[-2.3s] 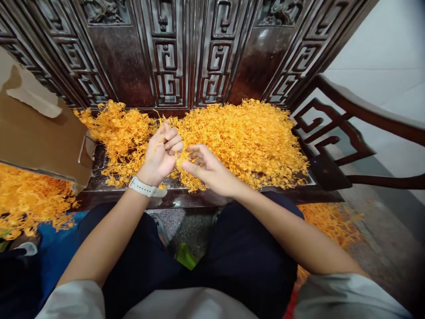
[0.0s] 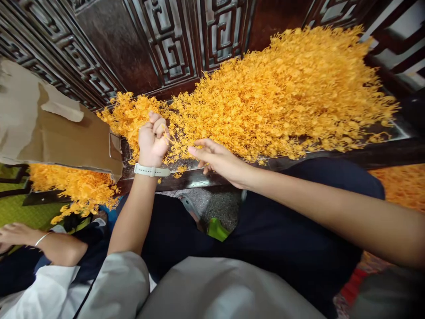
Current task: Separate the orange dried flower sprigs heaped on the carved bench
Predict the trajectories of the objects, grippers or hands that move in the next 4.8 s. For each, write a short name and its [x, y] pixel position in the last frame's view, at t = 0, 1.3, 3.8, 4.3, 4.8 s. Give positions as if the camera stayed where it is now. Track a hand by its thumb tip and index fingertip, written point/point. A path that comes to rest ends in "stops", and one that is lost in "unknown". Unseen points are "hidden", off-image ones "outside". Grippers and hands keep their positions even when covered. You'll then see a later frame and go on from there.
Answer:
orange flower sprig: [166, 136] [154, 134] hidden hidden hidden
left hand: [154, 119]/[148, 118] [137, 107]/[147, 95] [154, 143]/[152, 140] [158, 143]/[155, 132] [159, 147]/[155, 145]
right hand: [186, 152]/[191, 150] [216, 118]/[217, 117] unknown

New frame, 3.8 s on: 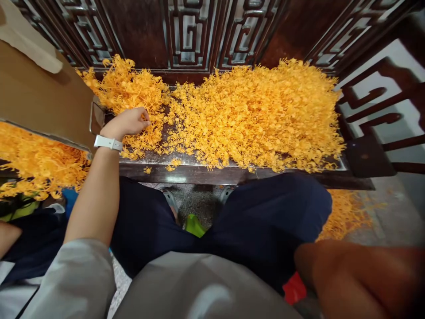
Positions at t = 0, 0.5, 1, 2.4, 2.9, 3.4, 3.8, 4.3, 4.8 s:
orange flower sprig: hidden hidden hidden [180, 103] [189, 101] [204, 101] [236, 94] [205, 108] [190, 103]
left hand: [150, 127]/[148, 122] [154, 127]/[153, 115] [153, 133]/[149, 129] [162, 99]/[159, 89] [186, 118]/[181, 112] [179, 131]/[179, 123] [136, 104]/[141, 104] [203, 116]/[198, 99] [170, 101]/[176, 92]

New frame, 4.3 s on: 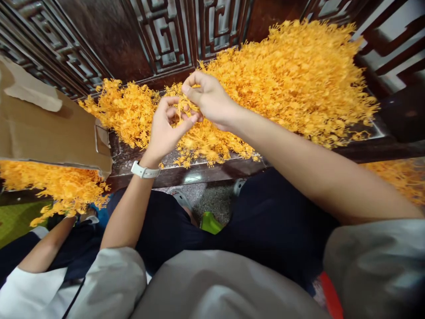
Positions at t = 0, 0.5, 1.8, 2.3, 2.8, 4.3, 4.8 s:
orange flower sprig: [186, 108] [171, 108] [159, 96] [163, 98] [175, 108] [190, 125] [183, 120]
left hand: [187, 117]/[179, 100] [153, 110]/[157, 100] [140, 96]/[144, 93] [150, 101]/[155, 100] [158, 107]/[156, 100] [194, 122]/[188, 130] [165, 123]/[164, 131]
right hand: [177, 74]/[189, 86] [183, 115]/[194, 113] [185, 114]/[187, 94] [179, 99]/[181, 90] [179, 91]/[199, 96] [201, 118]/[207, 122] [195, 101]/[219, 109]

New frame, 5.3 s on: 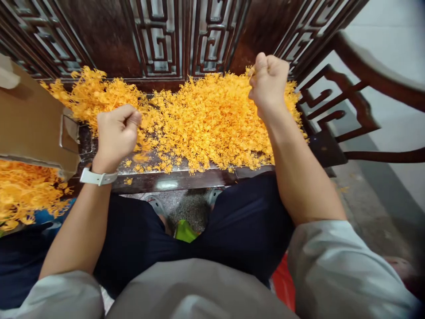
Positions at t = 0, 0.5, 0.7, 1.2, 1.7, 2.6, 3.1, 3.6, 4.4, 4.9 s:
orange flower sprig: [146, 137] [171, 134] [176, 136] [184, 144] [174, 146] [189, 148] [178, 148] [168, 119] [155, 126] [163, 122]
clump of orange flowers: hidden hidden hidden hidden hidden hidden hidden hidden [207, 103] [217, 94]
left hand: [144, 117]/[141, 129] [163, 114]/[161, 128] [169, 116]/[174, 118] [187, 127]/[192, 122] [169, 124]/[174, 119] [194, 126]/[186, 138] [181, 118]/[177, 128] [167, 109]/[171, 115] [164, 123]/[155, 115] [189, 121]/[178, 111]
right hand: [223, 54]/[219, 83] [236, 66]/[245, 72] [228, 80]/[239, 78] [180, 91]/[192, 107] [222, 84]/[226, 87] [212, 81]/[217, 91] [201, 84]/[199, 96] [231, 89]/[244, 76] [207, 68]/[216, 89] [224, 62]/[241, 73]

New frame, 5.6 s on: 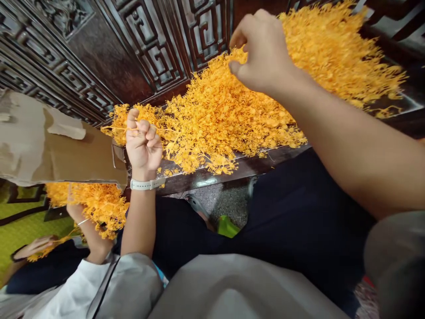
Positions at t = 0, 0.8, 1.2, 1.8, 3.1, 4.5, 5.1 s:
orange flower sprig: [136, 131] [179, 131] [158, 124] [181, 131] [124, 135] [172, 129] [165, 150]
left hand: [148, 121]/[136, 114] [179, 130]/[175, 145] [167, 125]/[167, 135] [176, 136]/[172, 138] [128, 117]/[128, 132] [162, 112]/[178, 112] unknown
right hand: [232, 66]/[228, 48] [173, 117]/[185, 119] [178, 131]/[183, 117] [205, 131]/[196, 123] [195, 123]/[214, 121] [177, 121]/[182, 113] [172, 169]/[181, 176]

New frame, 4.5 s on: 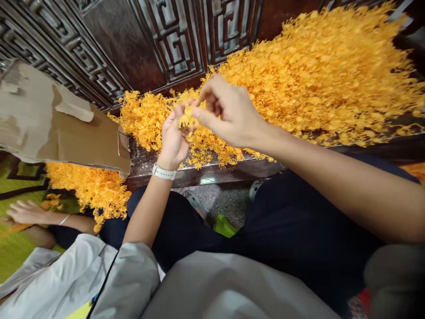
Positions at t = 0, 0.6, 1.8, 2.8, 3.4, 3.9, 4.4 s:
orange flower sprig: [186, 120] [179, 140] [184, 125] [184, 117] [187, 135] [128, 125] [191, 120]
right hand: [196, 111]/[201, 103] [184, 161]/[192, 169] [191, 138]/[189, 132] [198, 129]/[202, 122] [184, 140]/[198, 145] [210, 123]/[216, 117] [188, 141]/[186, 122]

